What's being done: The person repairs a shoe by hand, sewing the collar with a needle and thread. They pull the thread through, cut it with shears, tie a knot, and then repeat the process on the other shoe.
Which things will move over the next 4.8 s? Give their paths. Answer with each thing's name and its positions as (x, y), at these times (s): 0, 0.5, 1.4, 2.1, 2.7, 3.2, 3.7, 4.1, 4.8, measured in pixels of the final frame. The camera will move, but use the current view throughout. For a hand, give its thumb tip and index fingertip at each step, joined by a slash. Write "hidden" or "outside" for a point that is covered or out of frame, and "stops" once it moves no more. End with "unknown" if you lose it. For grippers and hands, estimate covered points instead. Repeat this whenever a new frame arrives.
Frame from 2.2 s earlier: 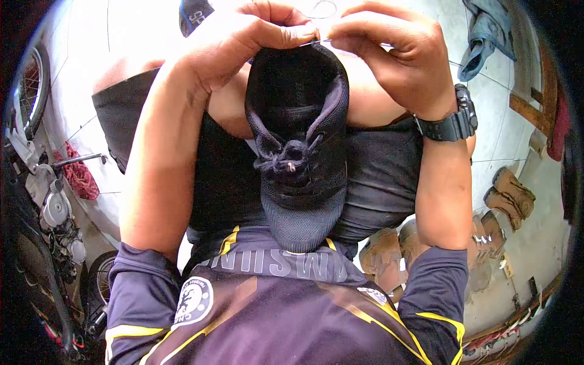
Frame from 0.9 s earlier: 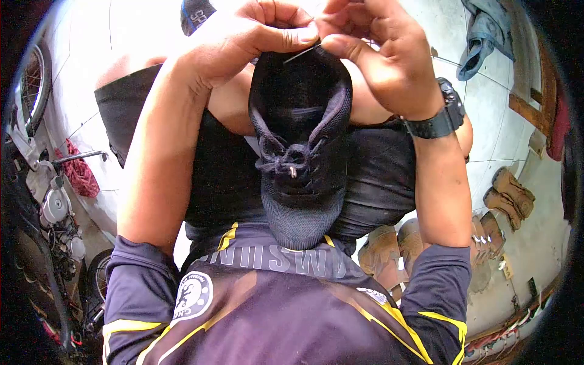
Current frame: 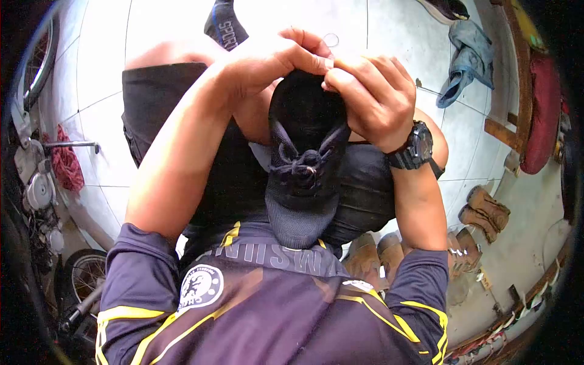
black sneaker with white sole: (306, 160) (304, 164) (307, 165) (315, 177) (316, 186) (313, 183) (320, 182) stops
sewing needle with thread: (324, 83) (313, 91) (520, 306) (499, 352) hidden hidden (497, 138) (444, 97) (451, 46)
left hand: (328, 67)/(331, 67) (319, 77)/(329, 60) (335, 44)/(339, 54) (329, 1)/(324, 31) (359, 59)/(381, 63) (345, 75)/(341, 64) outside unknown
right hand: (338, 83)/(332, 75) (336, 90)/(321, 83) (514, 324)/(521, 308) (487, 361)/(488, 355) unknown

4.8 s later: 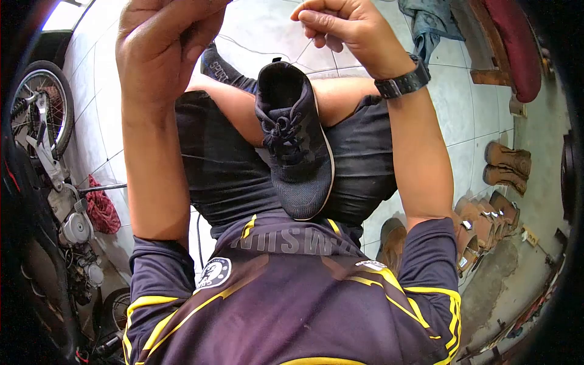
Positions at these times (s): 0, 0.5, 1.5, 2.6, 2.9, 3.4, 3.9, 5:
black sneaker with white sole: (294, 141) (294, 141) (294, 141) (296, 140) (297, 139) (304, 135) (323, 141) (348, 110)
sewing needle with thread: (294, 11) hidden hidden (487, 61) (439, 52) (306, 63) hidden hidden
left hand: outside (185, 9)/(175, 3) (244, 27)/outside (275, 68)/(293, 52) (283, 75)/(292, 64) (297, 67)/(298, 61) (314, 76)/(313, 68) (322, 54)/(323, 50)
right hand: (300, 15)/(295, 21) outside unknown

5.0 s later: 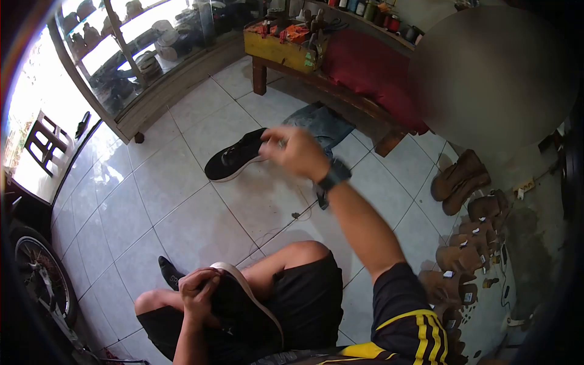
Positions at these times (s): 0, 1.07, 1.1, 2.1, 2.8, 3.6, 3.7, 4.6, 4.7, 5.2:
black sneaker with white sole: (245, 310) (234, 256) (235, 257) (238, 263) (222, 307) (217, 313) stops
black-handled shears: hidden (339, 41) (339, 41) (350, 27) (390, 157) (286, 308) (260, 310) (227, 286) (228, 284) (232, 277)
left hand: (217, 278)/(218, 274) (211, 225)/(214, 224) (211, 226)/(214, 225) (206, 231)/(208, 231) (180, 281)/(187, 278) (176, 271)/(181, 269) (179, 267)/(183, 266) stops
right hand: (265, 148)/(266, 138) (334, 21)/(334, 19) (335, 21)/(334, 19) (367, 31)/(357, 18) (412, 167)/(403, 162) (300, 330)/(291, 305) (278, 327)/(260, 304) (246, 303)/(228, 281) (245, 302)/(228, 278) (249, 298)/(234, 272)

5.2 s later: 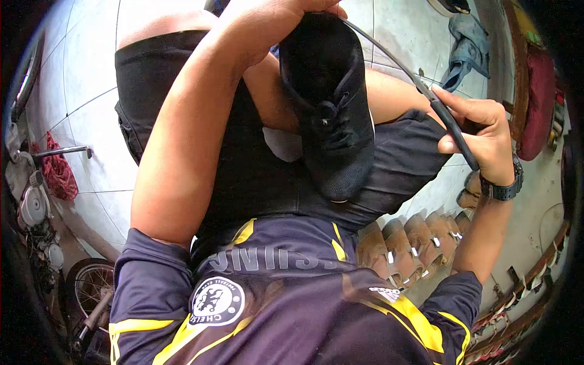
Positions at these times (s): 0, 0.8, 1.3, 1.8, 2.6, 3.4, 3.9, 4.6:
black sneaker with white sole: (328, 109) (332, 110) (332, 89) stops
sewing needle with thread: hidden hidden outside (422, 49) (437, 183) (444, 223) (441, 198) (425, 202)
black-handled shears: (427, 93) (461, 88) (424, 175) hidden hidden hidden hidden hidden
left hand: outside outside outside (464, 187)/(460, 177) (434, 184)/(443, 175) (437, 231)/(430, 225) (435, 208)/(438, 203) (409, 204)/(417, 196)
right hand: (440, 148)/(434, 89) (460, 106)/(469, 89) (417, 177)/(426, 181) (404, 182)/(409, 172) (425, 192)/(442, 191) (445, 225)/(456, 228) (423, 199)/(432, 201) (425, 213)/(427, 208)

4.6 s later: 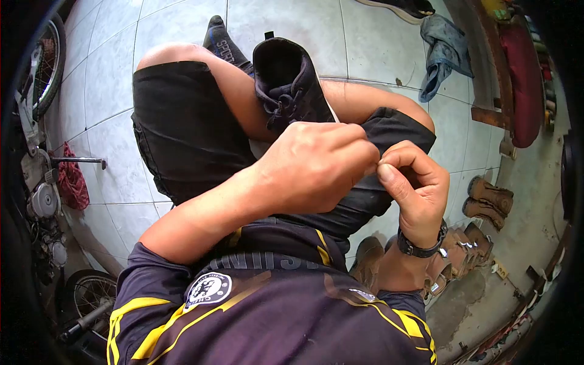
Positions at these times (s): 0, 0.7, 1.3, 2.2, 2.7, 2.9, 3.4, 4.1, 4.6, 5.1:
sewing needle with thread: (378, 164) (375, 150) (381, 165) (372, 146) (373, 141) (377, 147) (392, 152) (394, 141) (401, 148) (409, 144)
left hand: (363, 169)/(367, 158) (368, 153)/(370, 152) (373, 170)/(374, 169) (362, 137)/(367, 143) (360, 137)/(364, 141) (367, 149)/(370, 139) (382, 158)/(383, 151) (385, 143)/(391, 137) (395, 141)/(400, 142) (394, 148)/(405, 134)
right hand: (380, 174)/(383, 170) (378, 162)/(387, 149) (380, 171)/(393, 164) (375, 162)/(388, 149) (374, 151)/(388, 143) (385, 150)/(392, 143) (403, 149)/(413, 144) (394, 144)/(405, 143) (405, 148)/(419, 147) (399, 157)/(409, 154)

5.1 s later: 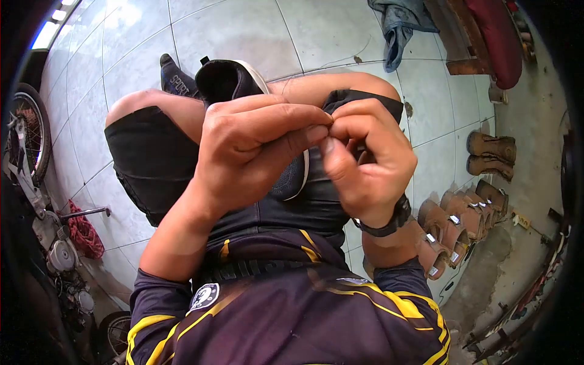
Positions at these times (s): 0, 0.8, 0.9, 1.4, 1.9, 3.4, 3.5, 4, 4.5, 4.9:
sewing needle with thread: (330, 123) (324, 126) (324, 126) (325, 124) (324, 127) (336, 121) (344, 119) (348, 121) (365, 73) (437, 75)
left hand: (312, 133)/(320, 115) (310, 130)/(319, 129) (312, 128)/(318, 127) (311, 124)/(310, 125) (302, 122)/(313, 116) (320, 126)/(323, 120) (324, 127)/(330, 116) (343, 136)/(345, 126) (116, 65)/(151, 54) unknown
right hand: (327, 141)/(335, 134) (321, 140)/(333, 126) (326, 134)/(332, 125) (324, 129)/(333, 126) (338, 133)/(337, 127) (342, 128)/(344, 119) (351, 128)/(357, 122) (376, 127)/(360, 117) (370, 91)/(373, 82) (419, 84)/(416, 86)

